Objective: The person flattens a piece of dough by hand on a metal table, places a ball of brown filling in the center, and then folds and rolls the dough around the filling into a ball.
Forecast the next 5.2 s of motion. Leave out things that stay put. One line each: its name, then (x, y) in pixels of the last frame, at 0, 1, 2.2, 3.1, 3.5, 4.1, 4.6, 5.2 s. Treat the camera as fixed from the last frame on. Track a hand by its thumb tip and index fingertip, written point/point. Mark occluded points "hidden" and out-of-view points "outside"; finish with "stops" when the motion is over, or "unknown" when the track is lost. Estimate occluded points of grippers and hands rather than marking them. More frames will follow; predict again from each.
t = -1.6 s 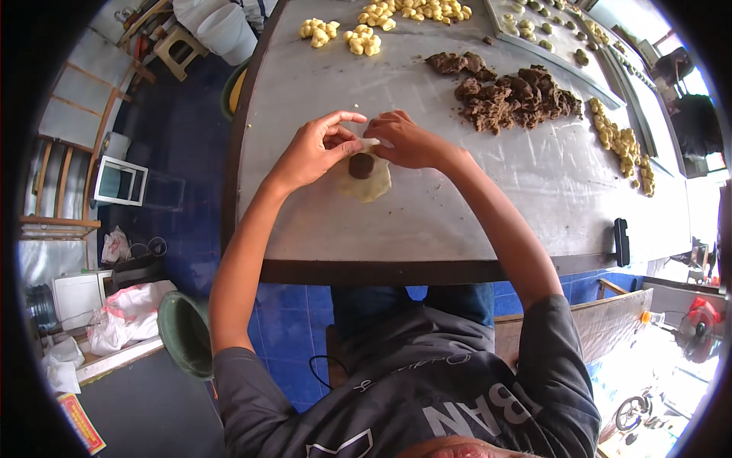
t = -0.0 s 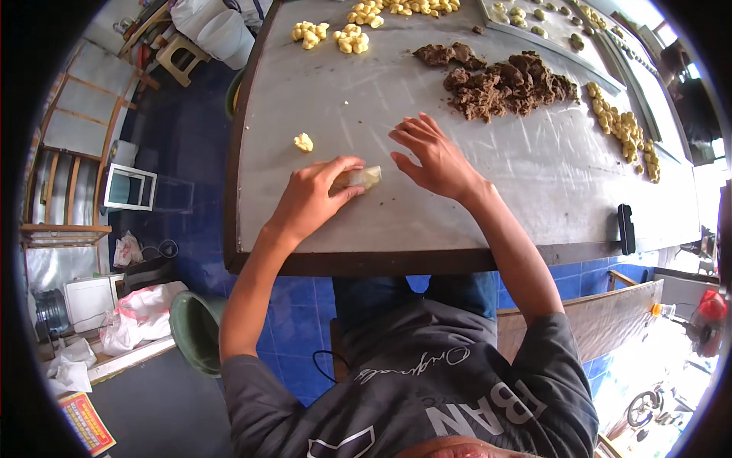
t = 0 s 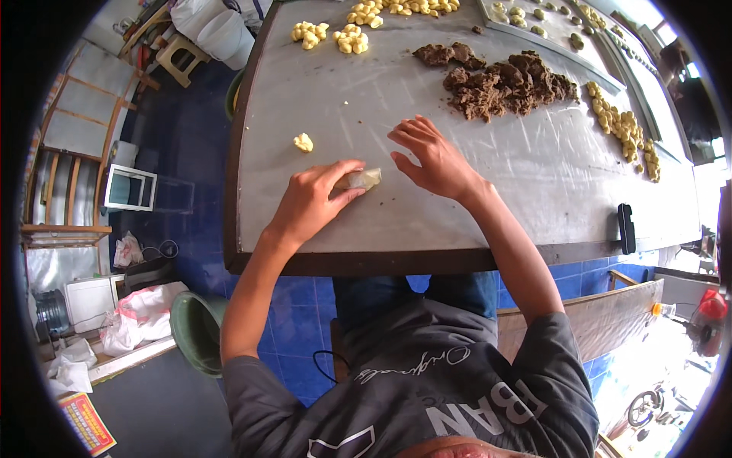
dough wrapper with brown filling: (358, 180) (378, 132) (367, 130) (391, 125) (397, 120) (398, 116) (382, 117) (377, 119)
left hand: (362, 192)/(359, 169) (378, 142)/(374, 118) (369, 139)/(360, 126) (336, 127)/(351, 106) (410, 158)/(381, 108) (417, 139)/(389, 85) (397, 130)/(395, 107) (395, 131)/(393, 115)
right hand: (398, 161)/(389, 137) (382, 159)/(364, 146) (376, 157)/(403, 104) (380, 140)/(392, 102) (402, 121)/(384, 111) (426, 104)/(380, 114) (401, 121)/(395, 107) (389, 150)/(394, 116)

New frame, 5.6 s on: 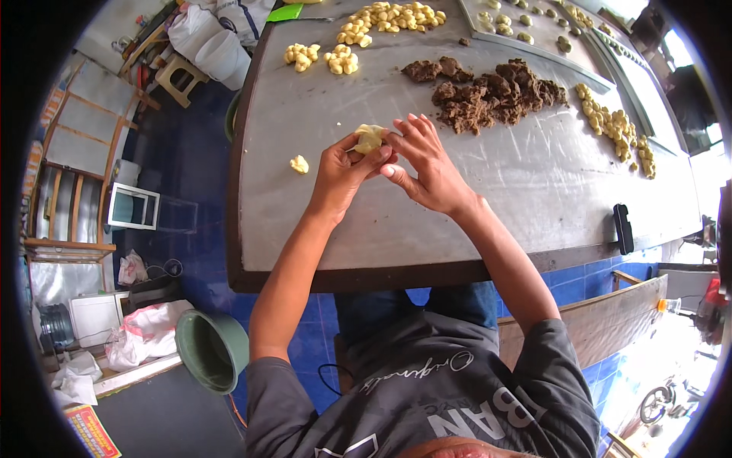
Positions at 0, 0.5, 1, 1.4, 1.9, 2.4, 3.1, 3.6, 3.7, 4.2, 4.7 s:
dough wrapper with brown filling: (369, 140) (385, 153) (383, 160) (398, 164) (403, 171) (401, 173) (407, 166) (405, 166) (407, 171) (405, 181) (412, 160)
left hand: (385, 151)/(386, 137) (397, 168)/(398, 154) (396, 177)/(400, 159) (385, 160)/(403, 158) (399, 168)/(409, 162) (386, 158)/(408, 163) (395, 168)/(411, 157) (395, 166)/(409, 156) (396, 167)/(408, 158) (397, 168)/(411, 161) (397, 154)/(411, 160)
right hand: (380, 175)/(382, 135) (388, 163)/(393, 135) (390, 192)/(389, 165) (405, 207)/(403, 172) (392, 193)/(392, 147) (391, 191)/(389, 156) (413, 161)/(403, 139) (399, 186)/(399, 147) (396, 193)/(397, 153) (391, 198)/(389, 159) (426, 144)/(416, 126)

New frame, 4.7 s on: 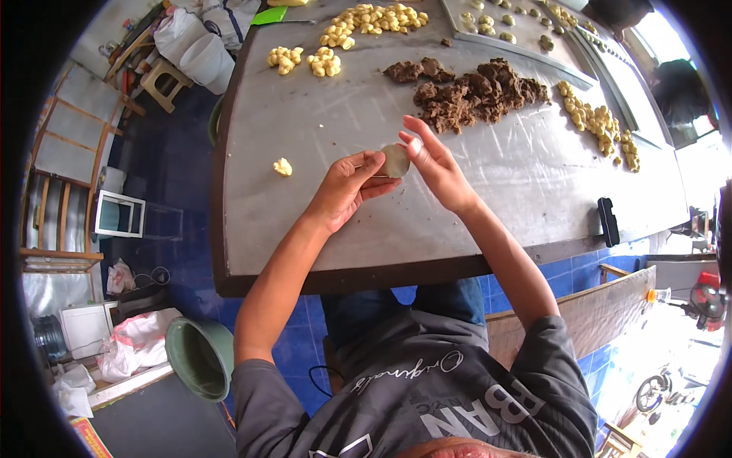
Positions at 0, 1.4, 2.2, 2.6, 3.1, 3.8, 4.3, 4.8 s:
dough wrapper with brown filling: (393, 160) (397, 185) (387, 188) (389, 189) (421, 69) (509, 20) hidden hidden
left hand: (378, 154)/(393, 160) (401, 193)/(399, 155) (396, 194)/(392, 149) (394, 188)/(390, 149) (425, 59)/(428, 64) (521, 27)/(503, 20) (358, 28)/(363, 14) (284, 175)/(285, 158)
right hand: (406, 144)/(397, 127) (382, 213)/(374, 176) (374, 204)/(369, 174) (376, 208)/(370, 173) (510, 148)/(519, 121) (510, 153)/(513, 141) (528, 137)/(533, 124) (534, 135)/(536, 126)

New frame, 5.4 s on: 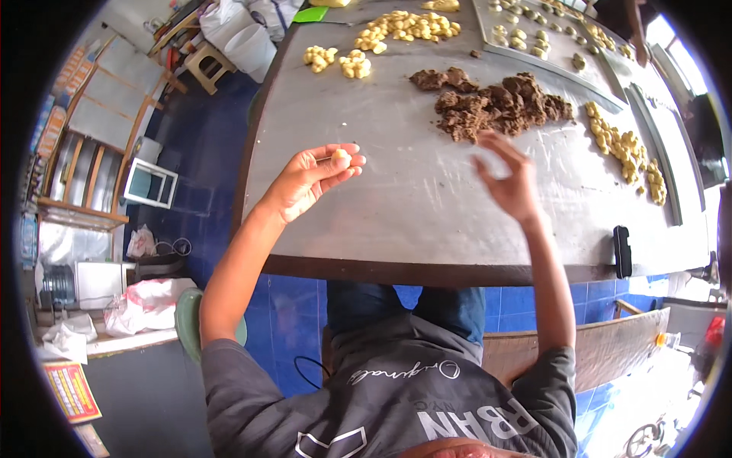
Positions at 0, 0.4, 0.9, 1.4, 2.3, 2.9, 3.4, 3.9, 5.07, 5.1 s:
small piece of pale yellow dough: (340, 157) (393, 167) (392, 174) (393, 166) (343, 176) (343, 177) (339, 172) (335, 167) stops
left hand: (347, 154)/(357, 147) (396, 174)/(396, 143) (382, 164)/(390, 161) (392, 174)/(394, 163) (387, 125)/(356, 80) (385, 129)/(361, 81) unknown
right hand: (477, 161)/(480, 140) (390, 185)/(384, 165) (388, 186)/(381, 163) (402, 150)/(393, 167) (446, 124)/(440, 121) (450, 124)/(456, 115) stops

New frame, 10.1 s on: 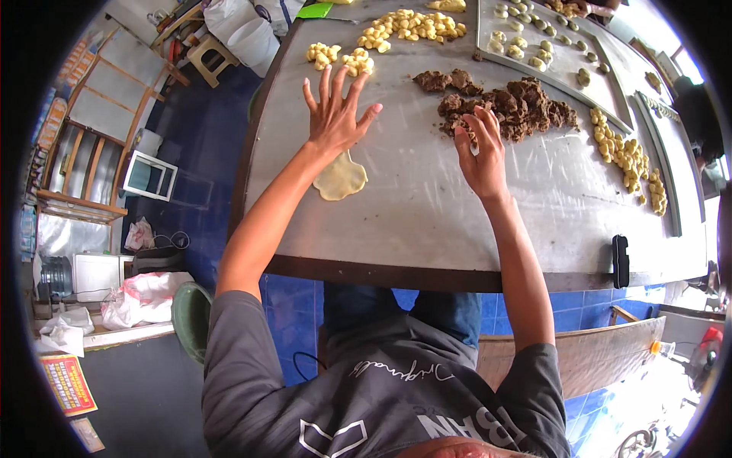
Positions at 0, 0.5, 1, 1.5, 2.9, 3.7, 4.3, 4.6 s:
small piece of pale yellow dough: (340, 174) (342, 178) (343, 173) (339, 175) hidden (341, 175) (347, 189) (340, 176)
left hand: (378, 108)/(365, 74) (384, 135)/(369, 97) (378, 120)/(363, 82) (377, 116)/(362, 79) unknown

